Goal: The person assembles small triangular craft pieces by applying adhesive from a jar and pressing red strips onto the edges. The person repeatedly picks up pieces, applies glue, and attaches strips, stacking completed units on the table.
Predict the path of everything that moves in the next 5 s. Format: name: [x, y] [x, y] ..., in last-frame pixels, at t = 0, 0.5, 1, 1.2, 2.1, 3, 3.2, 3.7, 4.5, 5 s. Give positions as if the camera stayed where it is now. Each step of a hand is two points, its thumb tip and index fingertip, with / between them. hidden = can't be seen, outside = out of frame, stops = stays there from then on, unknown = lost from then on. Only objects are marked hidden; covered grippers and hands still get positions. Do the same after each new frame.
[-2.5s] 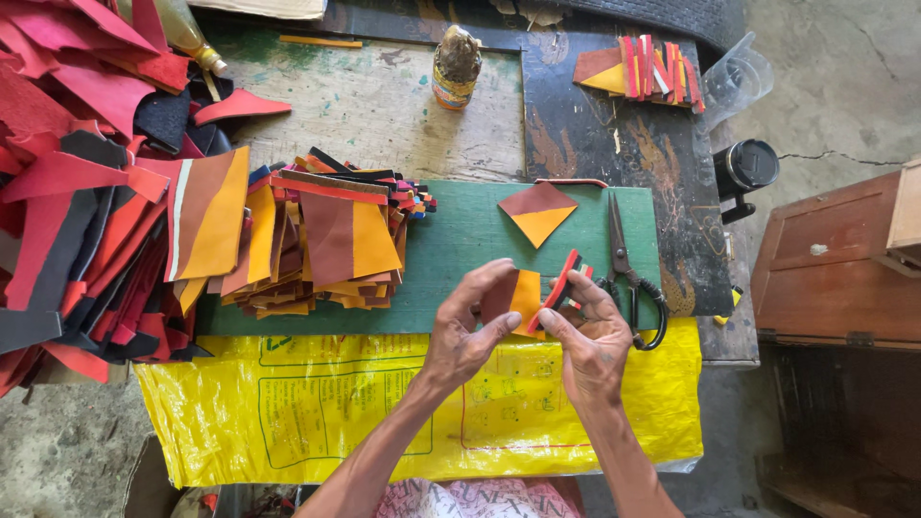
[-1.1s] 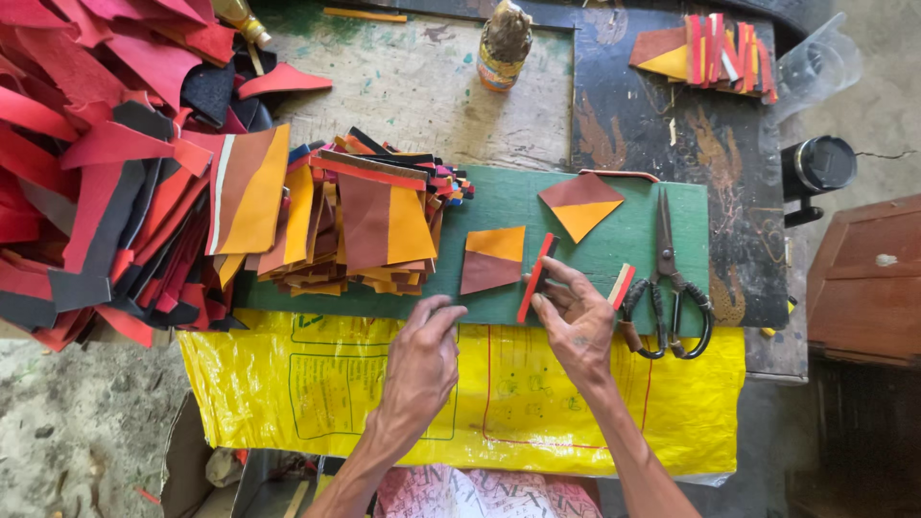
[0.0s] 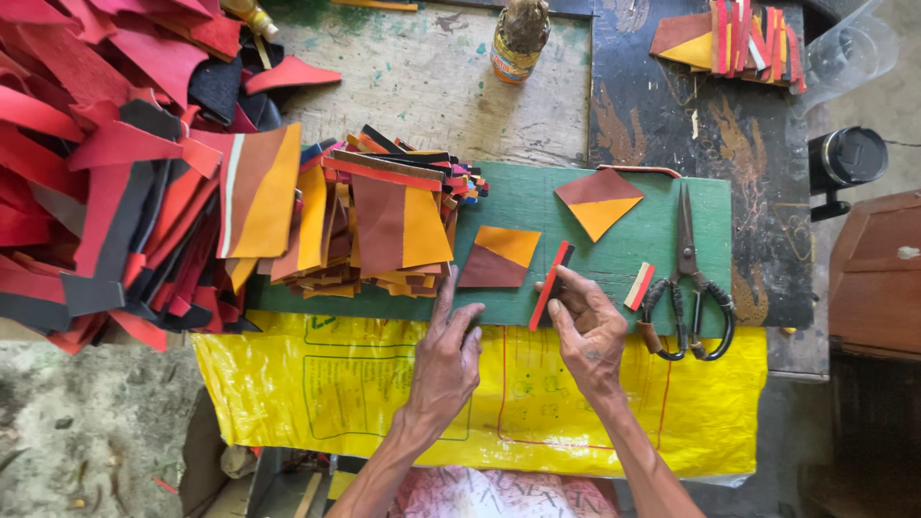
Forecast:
small brown and yellow leather piece: [498, 258] [498, 258] [498, 258] [498, 258] [498, 258] [498, 258] [498, 258] [513, 264] [529, 279] [532, 315]
red and black strip: [551, 285] [556, 295] [556, 285] [566, 276] [555, 281] [553, 285] [548, 286] [562, 281] [594, 275] [575, 262]
left hand: [477, 333]/[481, 309] [485, 345]/[486, 329] [487, 340]/[487, 322] [486, 362]/[493, 346] [474, 347]/[480, 322] [469, 341]/[471, 317] [470, 337]/[470, 312] [518, 287]/[520, 248] [535, 280]/[529, 261] [548, 316]/[542, 296]
right hand: [554, 305]/[560, 271] [563, 315]/[570, 283] [566, 307]/[571, 275] [575, 305]/[580, 273] [555, 306]/[565, 268] [560, 308]/[561, 272] [556, 309]/[558, 273] [557, 283]/[570, 253] [593, 269]/[592, 255] [568, 296]/[573, 255]

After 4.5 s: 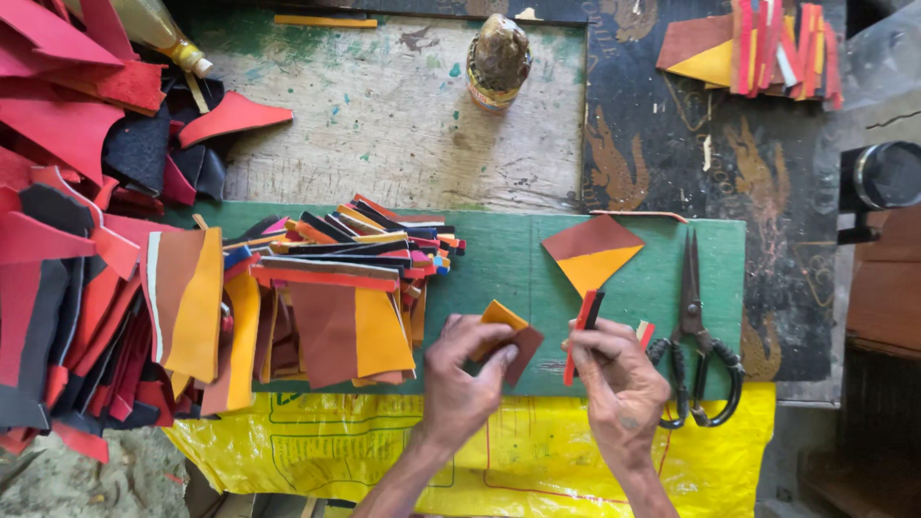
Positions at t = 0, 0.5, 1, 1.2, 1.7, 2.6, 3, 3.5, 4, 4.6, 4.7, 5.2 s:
small brown and yellow leather piece: [508, 340] [509, 395] [515, 342] [515, 334] [504, 368] [504, 356] [504, 356] [504, 356] [504, 356] [504, 356] [504, 356] [516, 352]
red and black strip: [580, 335] [558, 333] [544, 352] [548, 333] [560, 342] [561, 328] stops
glue-encrusted jar lid: [499, 52] [499, 52] [499, 52] [499, 52] [499, 52] hidden hidden outside [466, 42] [442, 118] stops
glass glue jar with yellow label: [494, 86] [494, 86] [494, 86] [494, 86] [494, 86] hidden hidden [542, 83] [553, 110] stops
left hand: [513, 356]/[505, 337] [523, 426]/[517, 396] [504, 366]/[518, 333] [502, 362]/[507, 328] [454, 398]/[471, 344] [528, 78]/[545, 44] [514, 68]/[514, 38] outside [489, 86]/[479, 45] [505, 399]/[500, 367] [496, 391]/[489, 358] [518, 371]/[481, 317]
right hand: [577, 349]/[577, 334] [545, 405]/[554, 341] [555, 363]/[568, 345] [565, 347]/[579, 346] [571, 344]/[582, 325] [621, 180]/[626, 162] [494, 106]/outside [515, 98]/[575, 5] [597, 142]/[546, 112] [605, 133]/[553, 108] [605, 136]/[554, 105] [607, 134]/[570, 116]

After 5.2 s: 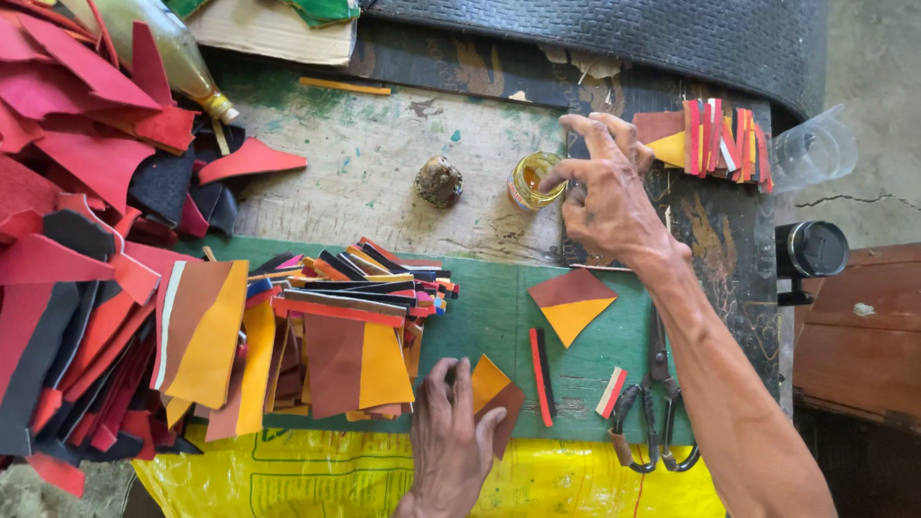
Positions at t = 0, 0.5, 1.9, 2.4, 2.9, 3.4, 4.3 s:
small brown and yellow leather piece: [495, 399] [503, 409] [512, 391] [509, 391] [505, 381] [506, 381] [655, 246]
red and black strip: [541, 376] [541, 376] [541, 376] [541, 376] [541, 376] [541, 376] [715, 290]
left hand: [499, 416]/[465, 363] [500, 405]/[495, 381] [526, 398]/[525, 354] [524, 396]/[521, 350] [517, 385]/[511, 341] [517, 383]/[505, 340] [648, 255]/[648, 223]
right hand: [578, 206]/[547, 189] [568, 209]/[537, 196] [554, 420]/[545, 374] [551, 426]/[542, 376] [550, 436]/[544, 395] [542, 455]/[546, 392] [733, 314]/[789, 283]

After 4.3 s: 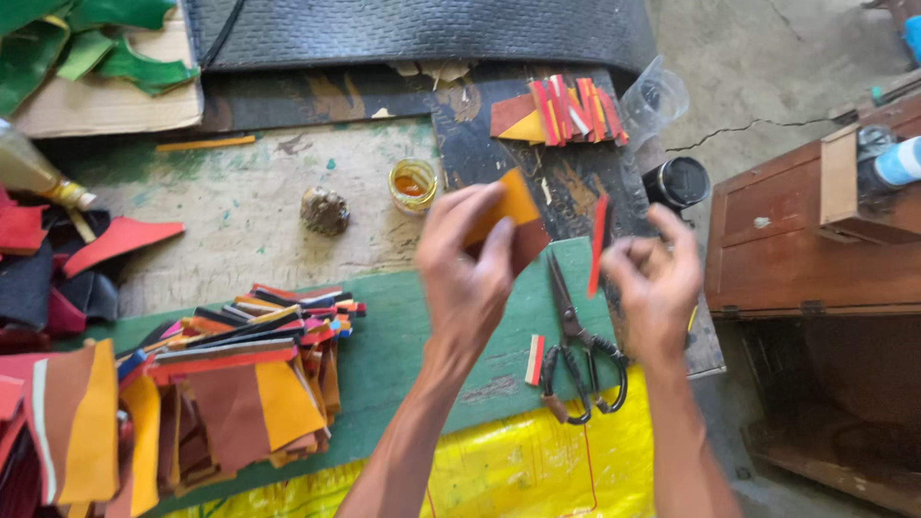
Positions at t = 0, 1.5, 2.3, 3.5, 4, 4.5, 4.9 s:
small brown and yellow leather piece: [509, 223] [545, 197] stops
red and black strip: [597, 246] [578, 197] stops
brown leather piece with yellow triangle: [518, 119] [518, 119] [518, 119] [518, 119] [512, 115] [505, 110] [502, 109]
left hand: [500, 233]/[490, 203] [306, 189]/[281, 168] [332, 235]/[325, 189] [336, 223]/[340, 160] [549, 123]/[554, 117] [549, 126]/[557, 116] [542, 114]/[549, 115]
right hand: [611, 265]/[650, 223] [355, 360]/[398, 261] [433, 328]/[417, 272] [552, 240]/[568, 211] [604, 114]/[599, 71] [584, 121]/[592, 79] [576, 121]/[589, 81]

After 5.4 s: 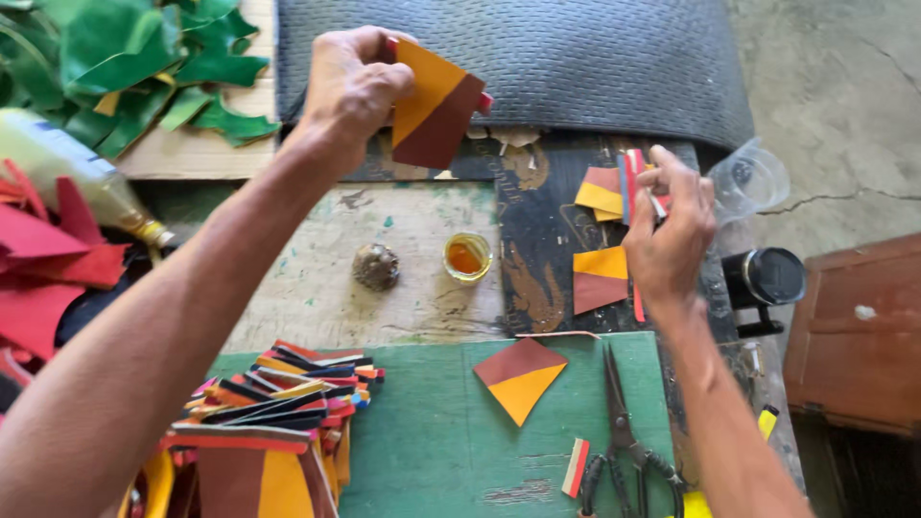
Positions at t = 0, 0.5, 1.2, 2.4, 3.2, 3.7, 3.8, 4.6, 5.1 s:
glue-encrusted jar lid: [376, 266] [347, 295] [445, 269] stops
brown leather piece with yellow triangle: [433, 105] [342, 170] [313, 279] outside outside [433, 509] [435, 499] [442, 488] [442, 486]
red layered strip: [482, 102] [391, 163] [376, 302] [517, 507] outside [539, 467] [527, 469] [503, 468] [501, 468]
left hand: [408, 77]/[419, 56] [315, 147]/[319, 114] [304, 273]/[309, 206] outside/[470, 514] outside/[468, 504] outside/[433, 475] outside/[441, 459] outside/[447, 449] outside/[448, 449]
right hand: [642, 194]/[654, 152] [347, 309]/[323, 260] [459, 277]/[484, 195] [535, 499]/[528, 440] outside/[516, 473] outside/[548, 452] outside/[541, 451] outside/[532, 453] outside/[528, 455]

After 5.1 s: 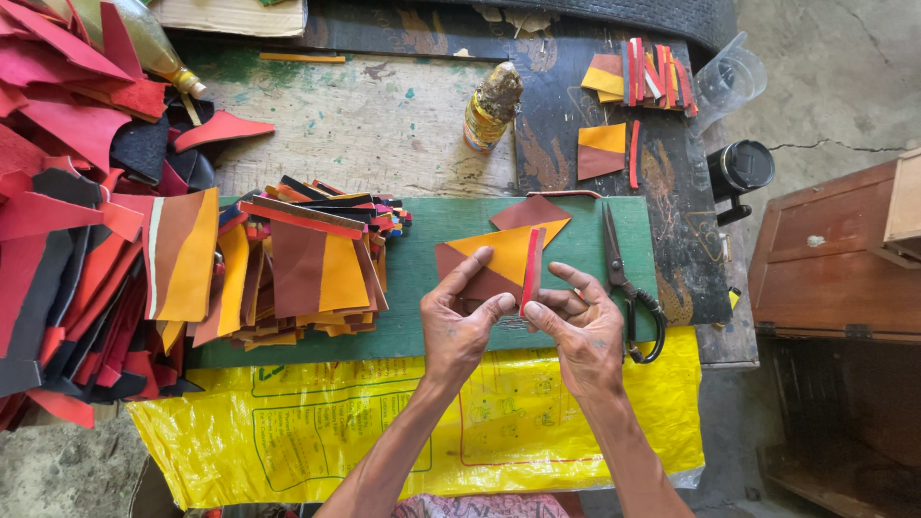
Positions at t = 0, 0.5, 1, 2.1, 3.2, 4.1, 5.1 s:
brown leather piece with yellow triangle: [486, 268] [484, 272] [487, 278] [482, 281] [501, 311] [495, 317] [494, 330]
red layered strip: [531, 272] [529, 277] [531, 278] [527, 284] [538, 315] [536, 321] [529, 336]
left hand: [515, 300]/[488, 249] [515, 301]/[490, 253] [512, 302]/[491, 259] [508, 298]/[486, 263] [519, 321]/[538, 279] [516, 322]/[530, 287] [517, 325]/[528, 293]
right hand: [533, 310]/[554, 267] [529, 311]/[550, 271] [527, 311]/[536, 280] [525, 305]/[533, 275] [547, 324]/[552, 296] [537, 324]/[539, 295] [535, 327]/[539, 295]

